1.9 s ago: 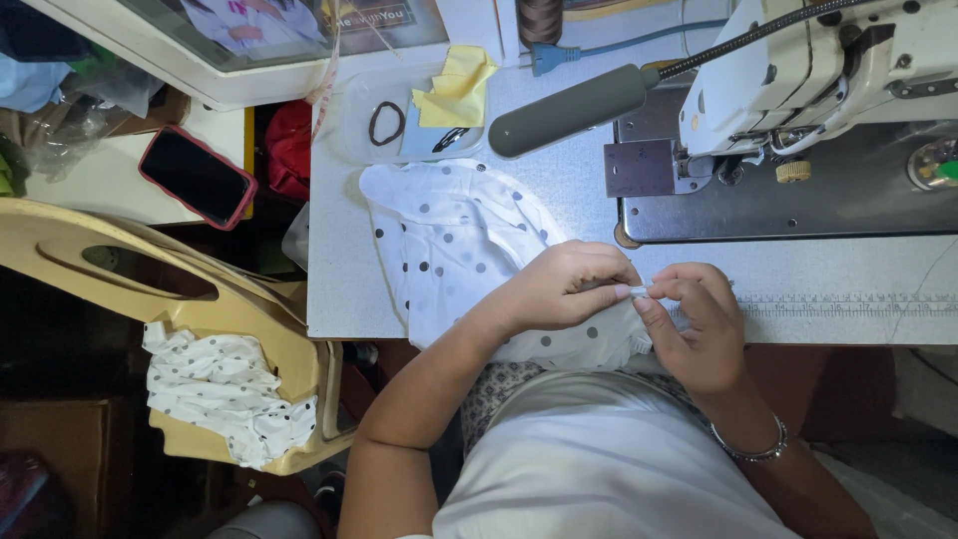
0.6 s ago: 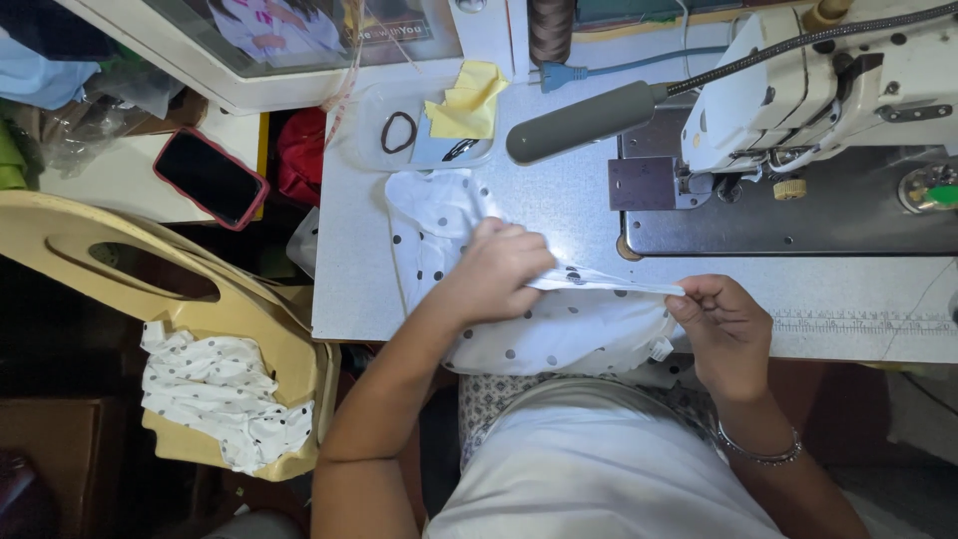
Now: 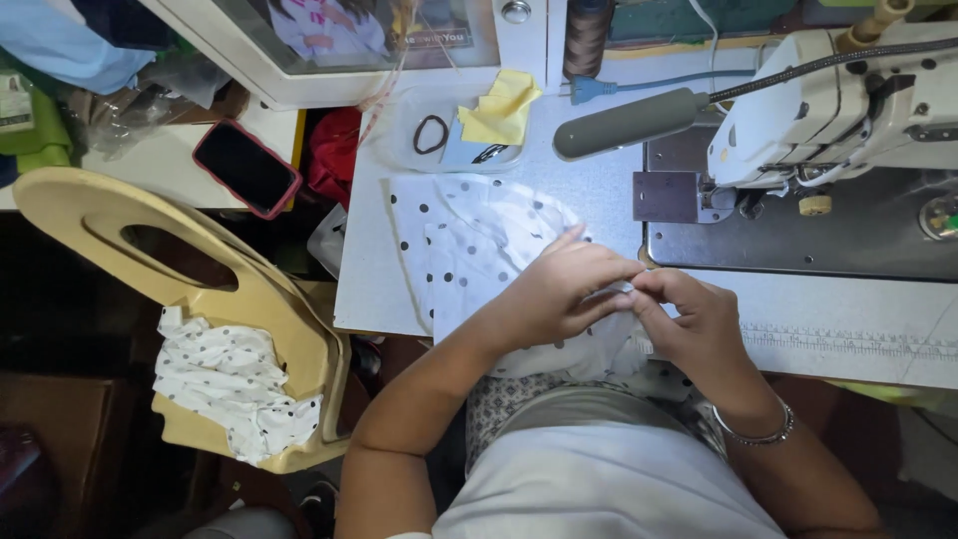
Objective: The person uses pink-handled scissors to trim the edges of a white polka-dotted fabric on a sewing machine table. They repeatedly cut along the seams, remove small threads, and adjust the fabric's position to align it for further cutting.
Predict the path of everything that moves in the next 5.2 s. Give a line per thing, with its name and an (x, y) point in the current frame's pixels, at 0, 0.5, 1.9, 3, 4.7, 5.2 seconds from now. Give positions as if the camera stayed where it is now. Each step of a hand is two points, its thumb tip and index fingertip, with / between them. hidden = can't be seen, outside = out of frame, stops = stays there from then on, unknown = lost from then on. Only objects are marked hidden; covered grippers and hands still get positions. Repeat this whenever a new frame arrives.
white polka-dotted fabric: (494, 262) (513, 304) (429, 299) (508, 376) (604, 296) (589, 295)
left hand: (633, 303)/(646, 267) (549, 226)/(557, 217) (267, 140)/(282, 124) (307, 269)/(315, 255) (565, 177)/(557, 153) (564, 187)/(569, 163)
right hand: (634, 293)/(635, 291) (590, 307)/(574, 282) (588, 340)/(586, 338) (752, 410)/(734, 382) (933, 190)/(957, 199) unknown

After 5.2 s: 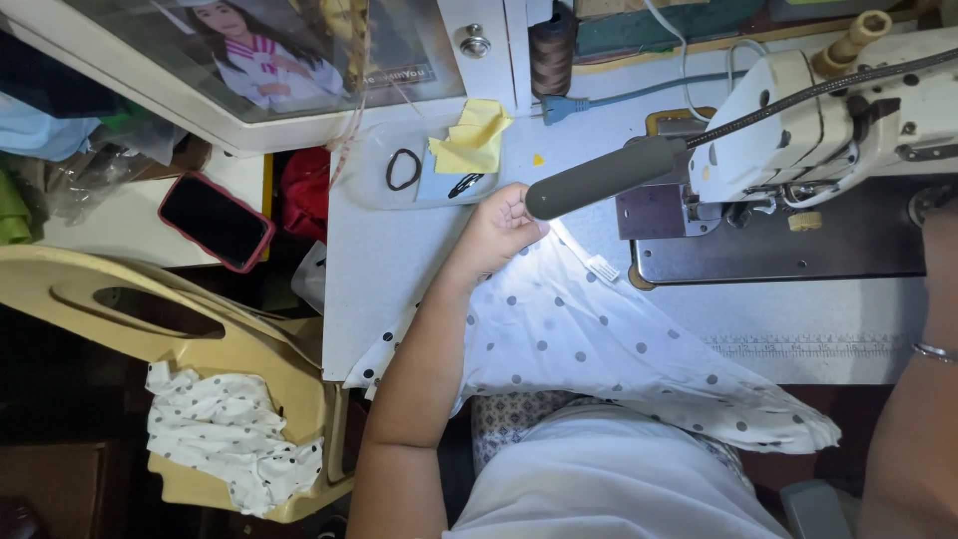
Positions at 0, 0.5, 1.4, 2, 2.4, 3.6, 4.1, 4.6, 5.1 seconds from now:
white polka-dotted fabric: (584, 341) (577, 339) (561, 330) (599, 343) (593, 339) (600, 342) (567, 334) stops
left hand: (546, 229)/(548, 204) (543, 227)/(540, 215) (538, 235)/(549, 216) (543, 238)/(552, 230) (546, 237)/(554, 224) stops

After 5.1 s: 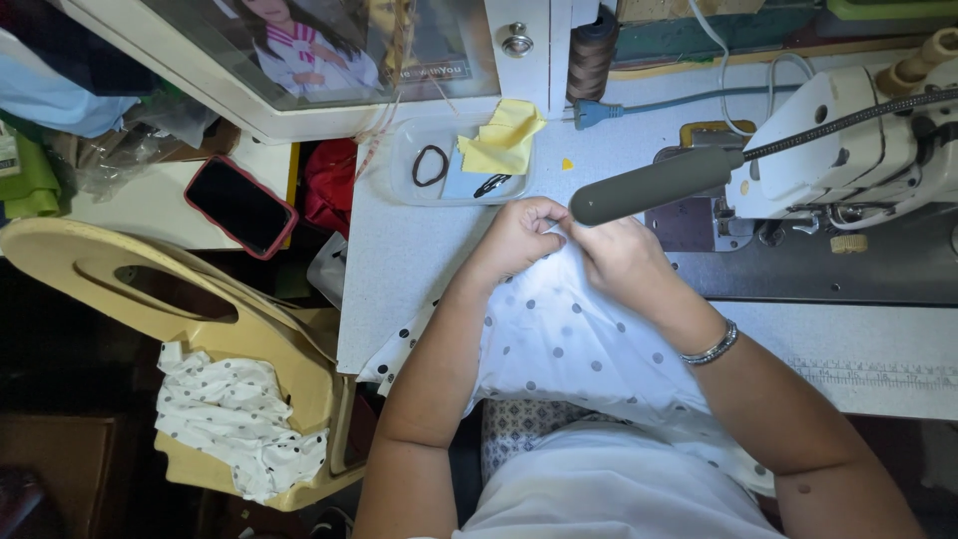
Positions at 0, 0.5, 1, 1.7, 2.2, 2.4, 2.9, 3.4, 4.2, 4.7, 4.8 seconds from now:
white polka-dotted fabric: (576, 337) (576, 338) (573, 335) (567, 336) (566, 338) (565, 332) (566, 337) (568, 337) (565, 340) (494, 334) (506, 305)
left hand: (564, 242)/(576, 220) (563, 251)/(574, 227) (567, 251)/(574, 227) (558, 244)/(565, 216) (552, 252)/(566, 211) (552, 251)/(570, 211) (556, 259)/(572, 217) (557, 255)/(571, 205) (487, 337)/(506, 282) (241, 308)/(223, 272) (277, 291)/(242, 256)
right hand: (584, 234)/(575, 239) (582, 216)/(582, 225) (575, 216)/(575, 213) (577, 242)/(579, 247) (578, 231)/(582, 239) (577, 228)/(579, 232) (569, 229)/(569, 228) (573, 233)/(576, 227) (603, 232)/(604, 221) (629, 222)/(642, 225) (628, 206)/(639, 207)

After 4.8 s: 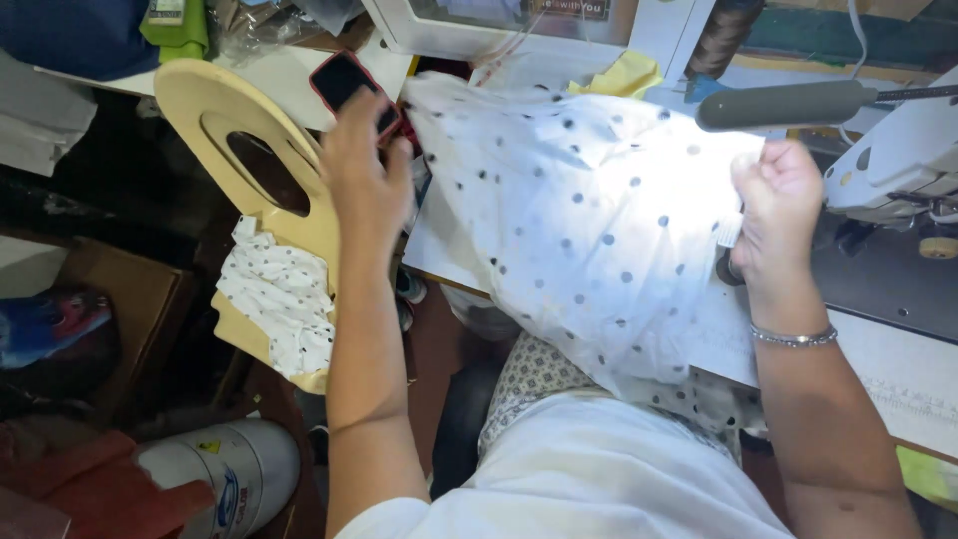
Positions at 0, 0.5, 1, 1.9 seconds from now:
white polka-dotted fabric: (584, 232) (602, 243) (568, 254) (434, 278)
left hand: (399, 148)/(386, 104) (532, 275)/(494, 272) (482, 258)/(473, 264) (532, 324)/(496, 336)
right hand: (735, 160)/(747, 163) (727, 218)/(729, 201) (673, 273)/(655, 244) (401, 244)/(373, 214)

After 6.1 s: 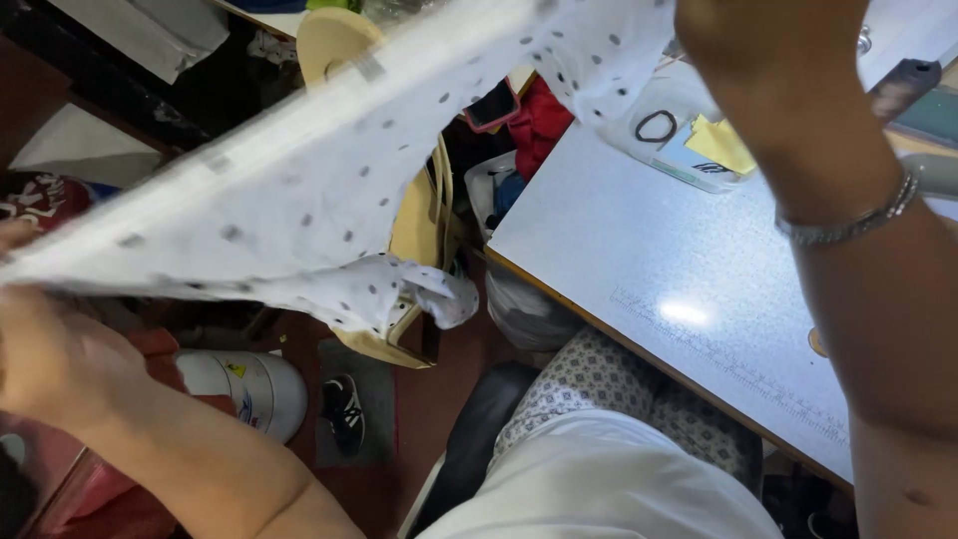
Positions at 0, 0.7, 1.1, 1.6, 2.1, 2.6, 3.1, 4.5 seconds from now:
white polka-dotted fabric: (337, 195) (631, 278) (679, 302) (674, 300) (693, 301) (694, 314) (700, 331) (727, 348)
left hand: (71, 284)/(62, 297) (522, 450)/(521, 453) (585, 429)/(602, 440) (659, 440)/(657, 420) (686, 457)/(683, 439) (614, 419)/(622, 407) (724, 446)/(718, 425) (621, 361)/(614, 346)

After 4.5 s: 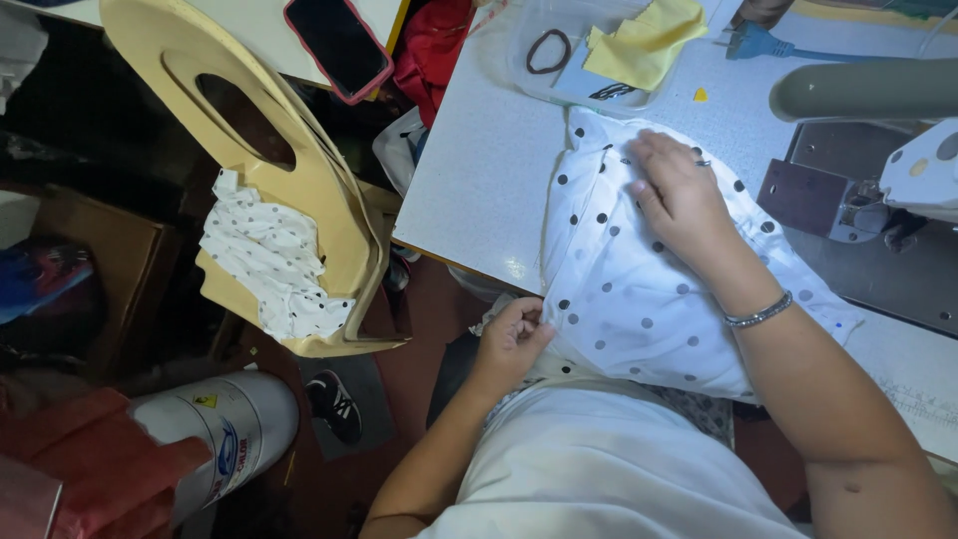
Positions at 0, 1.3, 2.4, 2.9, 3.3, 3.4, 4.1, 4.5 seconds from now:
white polka-dotted fabric: (659, 284) (648, 268) (643, 269) (646, 271) (646, 270) (645, 270) (656, 273) (649, 277)
left hand: (553, 323)/(547, 306) (550, 327)/(540, 324) (553, 342)/(560, 340) (539, 259)/(533, 267) (517, 257)/(503, 247) (516, 258)/(501, 246) (492, 254)/(487, 248) (550, 319)/(552, 299)
right hand: (630, 180)/(627, 150) (655, 164)/(657, 164) (699, 230)/(701, 251) (675, 241)/(685, 260) (646, 234)/(651, 232) (642, 221)/(642, 212) (599, 212)/(604, 200) (581, 228)/(579, 188)

